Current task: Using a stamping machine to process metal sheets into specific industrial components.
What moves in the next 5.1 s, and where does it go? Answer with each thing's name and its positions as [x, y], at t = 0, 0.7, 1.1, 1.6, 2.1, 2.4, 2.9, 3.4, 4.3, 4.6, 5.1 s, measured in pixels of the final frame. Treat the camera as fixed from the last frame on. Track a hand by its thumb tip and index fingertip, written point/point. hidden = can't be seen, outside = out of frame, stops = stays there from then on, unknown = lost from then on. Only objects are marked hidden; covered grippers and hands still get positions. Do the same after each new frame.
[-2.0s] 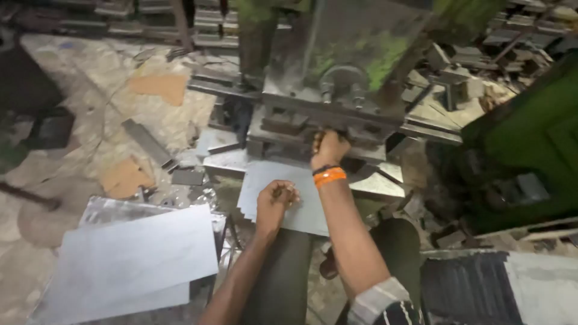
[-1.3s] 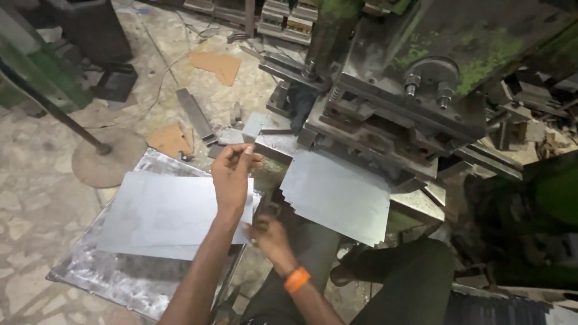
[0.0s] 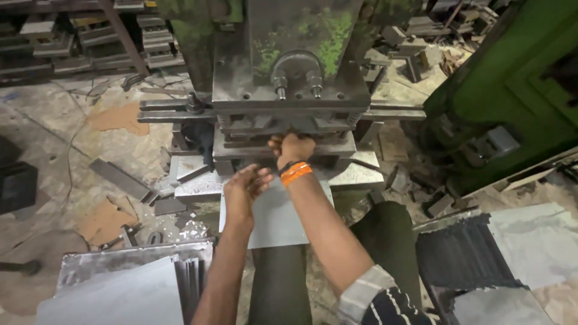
grey metal sheet: [294, 125] [287, 124] [287, 125] [286, 126] [287, 128] [283, 174] [268, 212] stops
grey metal sheet: [113, 300] [113, 300] [113, 300] [113, 300] [113, 300] [113, 300] outside [122, 323] outside [127, 324] [137, 316]
left hand: [249, 171]/[256, 166] [257, 183]/[260, 183] [274, 198]/[279, 196] [271, 197]/[277, 195] [267, 199]/[271, 197] [202, 193]/[205, 193] [146, 284]/[97, 270] [85, 290]/[41, 293] [133, 292]/[77, 288] outside [92, 318]/[63, 322]
right hand: [289, 137]/[280, 134] [286, 136]/[283, 144] [287, 137]/[284, 145] [287, 138]/[284, 143] [290, 135]/[289, 138] [297, 202]/[293, 218] [214, 292]/[211, 285] [199, 305]/[198, 300] [204, 319]/[202, 306] [213, 298]/[211, 282] [222, 297]/[217, 286]

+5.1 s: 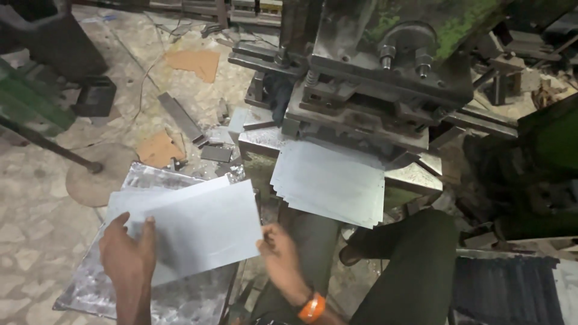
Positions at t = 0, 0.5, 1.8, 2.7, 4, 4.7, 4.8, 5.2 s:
grey metal sheet: [190, 233] [318, 173] [367, 106] [369, 102] [319, 173] [336, 180] stops
grey metal sheet: [206, 184] [206, 184] [206, 184] [206, 184] [206, 184] [234, 202] [263, 189] [340, 154]
left hand: [149, 223]/[126, 218] [266, 184]/[269, 182] [309, 190]/[321, 188] [310, 194]/[322, 192] [132, 157]/[132, 149] [189, 193]/[158, 173] [214, 188]/[173, 162] [295, 165]/[295, 155]
right hand: [260, 245]/[257, 233] [353, 210]/[345, 194] [353, 116]/[350, 116] [356, 122]/[346, 129] [329, 201]/[322, 227] [290, 206]/[285, 194] [318, 204]/[316, 197] [389, 198]/[380, 199]

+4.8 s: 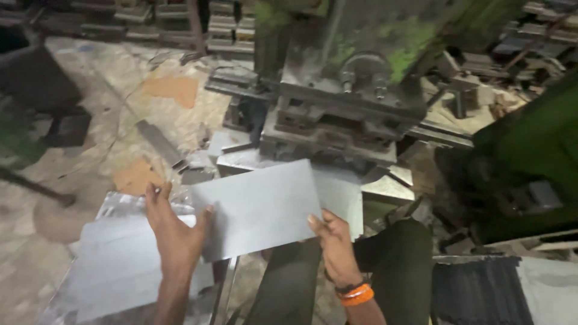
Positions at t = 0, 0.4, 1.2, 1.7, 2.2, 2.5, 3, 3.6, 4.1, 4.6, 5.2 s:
grey metal sheet: [257, 209] [332, 172] [338, 129] [344, 125] [343, 127] [344, 130] [340, 141] [311, 210] stops
grey metal sheet: [131, 264] [131, 264] [131, 264] [131, 264] [131, 264] [131, 264] [131, 264] [140, 273] [217, 232] [324, 172] [342, 122]
left hand: [209, 210]/[169, 187] [288, 184]/[287, 174] [299, 199]/[305, 198] [298, 201]/[300, 196] [298, 216]/[298, 197] [300, 197]/[299, 187] [276, 198]/[272, 187] [211, 245]/[175, 229] [163, 243]/[148, 238] [280, 182]/[281, 172] [291, 181]/[298, 178]
right hand: [312, 222]/[310, 215] [380, 213]/[371, 214] [338, 145]/[334, 141] [341, 138]/[331, 145] [339, 139]/[329, 145] [337, 140]/[331, 143] [342, 155]/[337, 159] [239, 273]/[242, 254] [281, 225]/[277, 217] [365, 214]/[352, 204] [335, 131]/[332, 130]

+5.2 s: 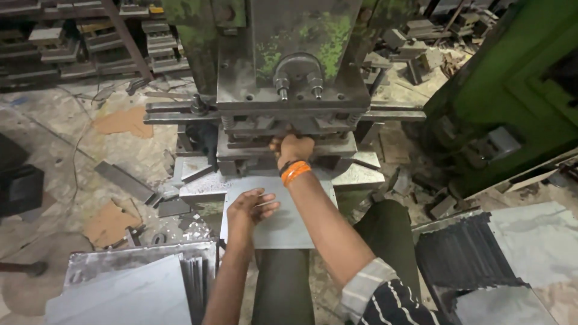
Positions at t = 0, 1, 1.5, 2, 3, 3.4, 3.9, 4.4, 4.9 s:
grey metal sheet: [293, 125] [290, 132] [293, 137] [287, 177] [266, 232] stops
grey metal sheet: [117, 296] [117, 296] [117, 296] [117, 296] [135, 315] [159, 280] outside [152, 281] [292, 176]
left hand: [256, 196]/[262, 191] [273, 209]/[278, 205] [276, 210]/[280, 206] [207, 216]/[208, 213] [108, 304]/[56, 305] [94, 308]/[83, 316] outside [84, 324]/[80, 317] [239, 190]/[238, 183]
right hand: [291, 133]/[288, 133] [291, 144]/[287, 150] [292, 144]/[289, 148] [298, 199]/[290, 206] [200, 307]/[195, 298] [226, 288]/[226, 280] [177, 320]/[177, 309] [201, 293]/[208, 264] [304, 207]/[304, 201]

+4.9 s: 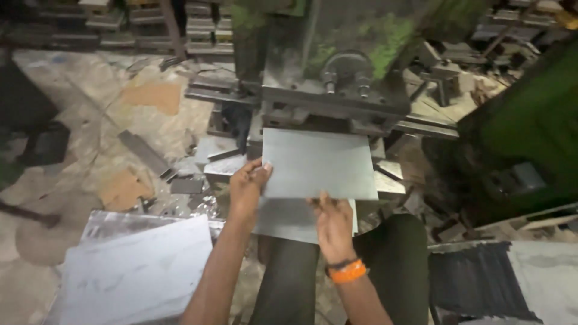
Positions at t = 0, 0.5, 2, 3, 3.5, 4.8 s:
grey metal sheet: [318, 164] [322, 160] [324, 124] [321, 134] [298, 208] [298, 208]
grey metal sheet: [135, 273] [135, 273] [135, 273] [135, 273] [123, 277] [328, 124]
left hand: [266, 168]/[264, 162] [260, 187]/[270, 184] [291, 216]/[298, 213] [273, 204]/[276, 198] [132, 242]/[84, 232] [277, 185]/[285, 184]
right hand: [325, 196]/[325, 190] [324, 185]/[335, 188] [321, 135]/[313, 147] [323, 141]/[321, 145] [248, 252]/[243, 251] [319, 132]/[311, 135]

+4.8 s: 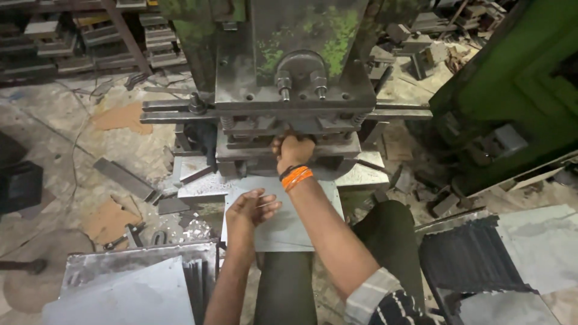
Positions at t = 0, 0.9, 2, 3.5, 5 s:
grey metal sheet: [294, 125] [290, 127] [286, 131] [257, 237] [257, 237]
grey metal sheet: [122, 298] [122, 298] [122, 298] [249, 201] [282, 128]
left hand: [254, 195]/[263, 192] [254, 202]/[261, 197] [256, 202]/[263, 199] [214, 220]/[214, 202] [258, 213]/[265, 209]
right hand: [291, 131]/[283, 136] [288, 139]/[287, 144] [288, 140]/[288, 141] [317, 226]/[304, 207] [285, 137]/[280, 146]

